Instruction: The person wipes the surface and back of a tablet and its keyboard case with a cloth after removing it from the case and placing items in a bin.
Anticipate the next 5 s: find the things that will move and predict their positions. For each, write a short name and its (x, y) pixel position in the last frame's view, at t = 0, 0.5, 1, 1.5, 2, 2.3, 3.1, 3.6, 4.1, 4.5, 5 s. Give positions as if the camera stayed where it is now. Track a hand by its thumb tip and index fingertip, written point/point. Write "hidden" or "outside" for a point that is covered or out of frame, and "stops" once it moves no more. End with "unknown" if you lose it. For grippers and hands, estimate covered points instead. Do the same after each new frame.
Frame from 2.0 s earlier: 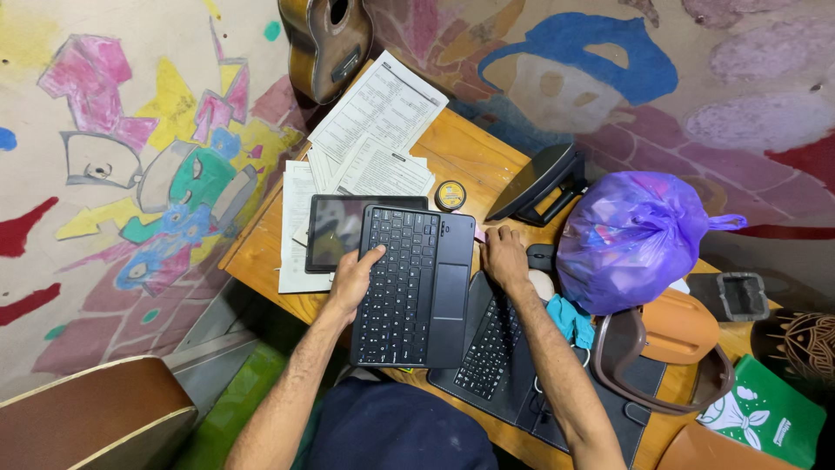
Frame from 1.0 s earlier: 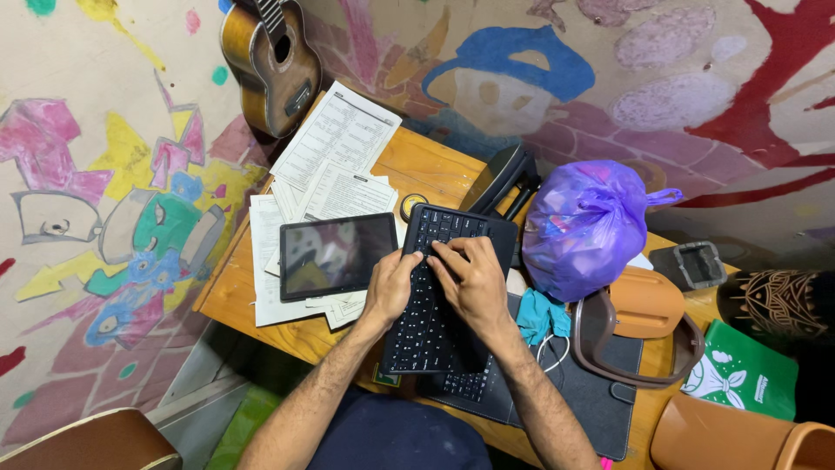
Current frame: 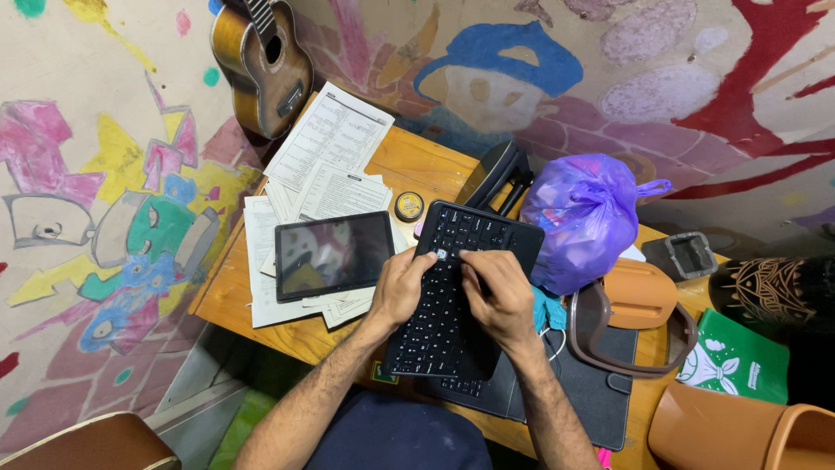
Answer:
black keyboard with touchpad: (459, 291) (463, 295) (465, 298) (466, 302) stops
left hand: (431, 253)/(443, 262) (437, 257)/(447, 266) (441, 259)/(451, 269) (441, 261)/(453, 273) (446, 265)/(461, 273) stops
right hand: (466, 271)/(465, 252) (472, 280)/(457, 257) (473, 282)/(459, 262) (480, 281)/(468, 258) (478, 277)/(479, 266) (477, 282)/(473, 273) (469, 280)/(471, 269) (468, 277)/(469, 268) (466, 274)/(468, 263) stops

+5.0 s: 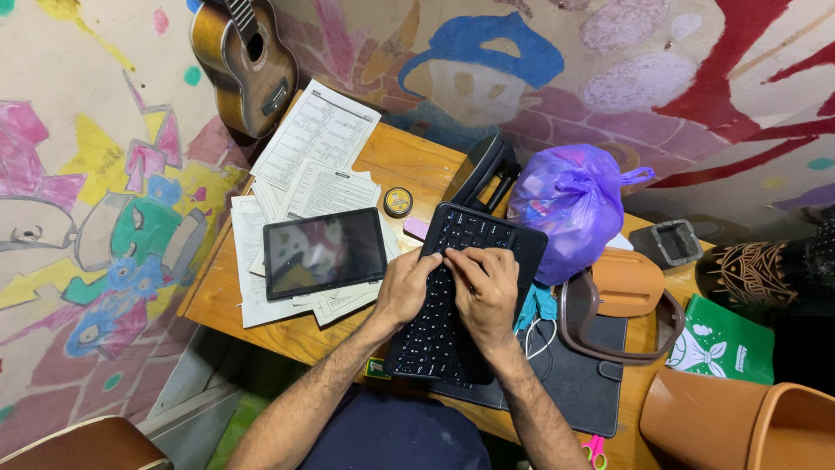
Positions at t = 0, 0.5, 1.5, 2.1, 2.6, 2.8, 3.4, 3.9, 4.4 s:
left hand: (435, 255)/(446, 263) (430, 256)/(446, 262) (427, 251)/(443, 268) (431, 252)/(439, 264) (435, 246)/(429, 230) (435, 247)/(426, 231) (431, 243)/(428, 238) (432, 249)/(435, 238) (431, 253)/(441, 232)
right hand: (449, 262)/(450, 249) (445, 258)/(473, 252) (503, 257)/(536, 236) (512, 257)/(542, 237) (500, 256)/(528, 236) (497, 258)/(525, 238) (507, 256)/(532, 239) (508, 257)/(532, 238) (515, 250)/(537, 233)

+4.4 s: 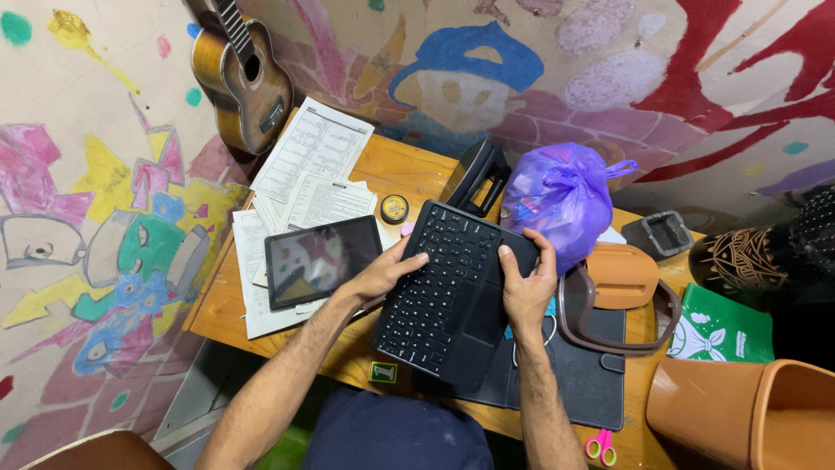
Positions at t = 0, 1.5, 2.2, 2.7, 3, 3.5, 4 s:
black keyboard with touchpad: (455, 295) (419, 291) (407, 289) (401, 246) (382, 203) (364, 159) (369, 149)
left hand: (424, 255)/(433, 235) (379, 242)/(398, 246) (371, 275)/(380, 281) (337, 274)/(345, 277) (344, 236)/(349, 231) (321, 167)/(327, 168) (326, 142)/(335, 144)
right hand: (504, 247)/(524, 229) (440, 289)/(459, 261) (449, 278)/(439, 275) (449, 251)/(443, 245) (422, 215)/(421, 205) (400, 184)/(396, 190) (410, 184)/(406, 190)

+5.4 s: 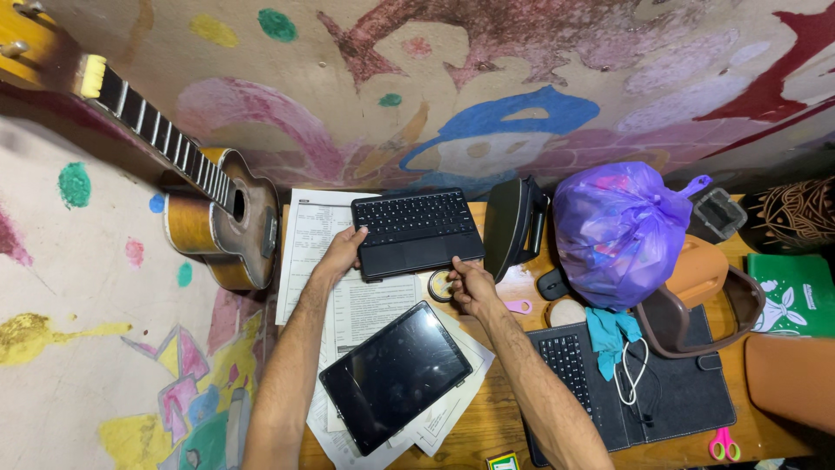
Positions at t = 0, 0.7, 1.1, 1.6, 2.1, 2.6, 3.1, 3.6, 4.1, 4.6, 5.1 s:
black tablet: (395, 376) (395, 376) (395, 376) (395, 376) (395, 376) (410, 382) (403, 381) (402, 385) (404, 390) (409, 398) (455, 407)
left hand: (365, 229)/(375, 237) (381, 240)/(357, 223) (382, 246)/(353, 223) (383, 247)/(358, 224) (398, 297)/(386, 279) (406, 385)/(386, 336) (402, 411)/(388, 340) (401, 417)/(387, 343) (398, 420)/(385, 347) (415, 436)/(407, 362) (468, 447)/(454, 378)
right hand: (456, 258)/(460, 266) (445, 277)/(443, 275) (449, 280)/(448, 272) (458, 285)/(457, 275) (467, 332)/(464, 319) (468, 378)/(471, 356) (463, 384)/(473, 360) (456, 381)/(471, 370) (461, 385)/(468, 374) (472, 387)/(478, 379) (526, 394)/(528, 388)

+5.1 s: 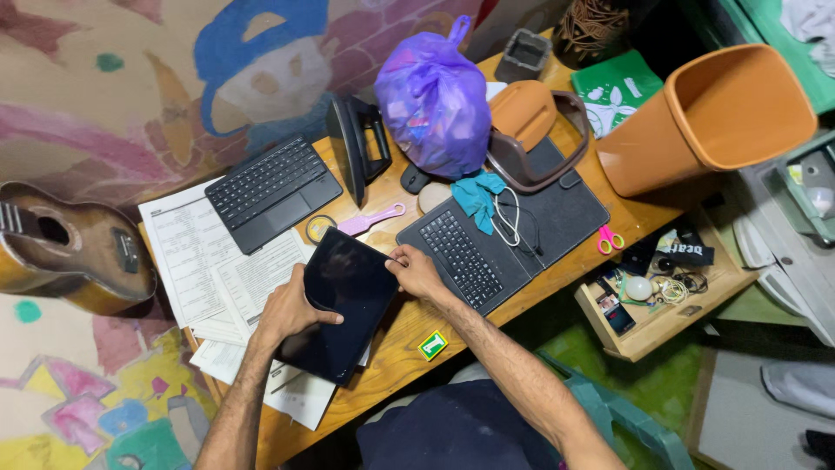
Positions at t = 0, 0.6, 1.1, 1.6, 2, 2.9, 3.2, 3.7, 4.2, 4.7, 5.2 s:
black tablet: (337, 305) (409, 282) (453, 266) (463, 262) (467, 263) (461, 260) (461, 261) (463, 265) (467, 271) (492, 262) (504, 260)
teal cloth: (479, 197) (479, 197) (479, 197) (479, 197) (479, 197) (479, 197) (479, 197) (479, 197) (473, 164) (547, 175) (506, 211)
left hand: (339, 322)/(309, 277) (414, 263)/(400, 236) (423, 229)/(435, 231) (430, 234)/(433, 231) (433, 241)/(439, 238) (428, 255)/(437, 254) (428, 260)/(437, 257) (430, 265)/(436, 258) (436, 268)/(441, 260) (454, 255)/(464, 247) (464, 249)/(467, 244)
right hand: (388, 263)/(393, 260) (471, 232)/(473, 228) (514, 202)/(508, 202) (515, 199)/(511, 194) (510, 200)/(507, 193) (496, 179)/(488, 184) (490, 189)/(484, 172) (490, 194)/(481, 187) (506, 159)/(500, 155) (592, 152)/(580, 146) (535, 216)/(519, 193)

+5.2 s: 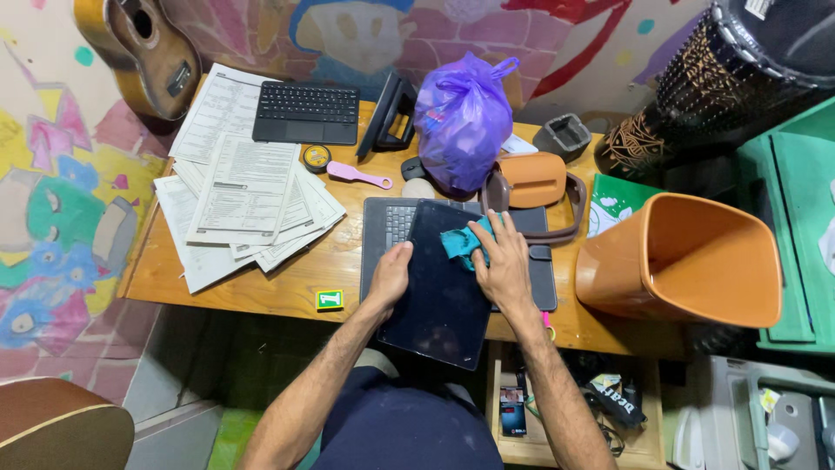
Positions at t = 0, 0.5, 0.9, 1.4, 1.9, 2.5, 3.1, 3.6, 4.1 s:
black tablet: (440, 283) (405, 271) (354, 250) (295, 214) (265, 192) (240, 173) (229, 150) (236, 152) (226, 153)
teal cloth: (465, 242) (379, 208) (256, 142) (162, 89) (164, 79) (130, 40) (99, 50) (100, 68) (67, 76)
left hand: (407, 245)/(417, 247) (384, 226)/(388, 239) (330, 200)/(334, 210) (262, 171)/(272, 184) (219, 156)/(237, 166) (186, 139)/(210, 145) (173, 144)/(194, 146) (181, 159)/(201, 161) (173, 163)/(194, 163)
right hand: (477, 251)/(474, 222) (415, 226)/(426, 184) (338, 176)/(345, 146) (286, 138)/(301, 139) (290, 128)/(305, 132) (279, 102)/(282, 103) (251, 123)/(252, 131) (255, 148)/(260, 133) (225, 179)/(213, 135)

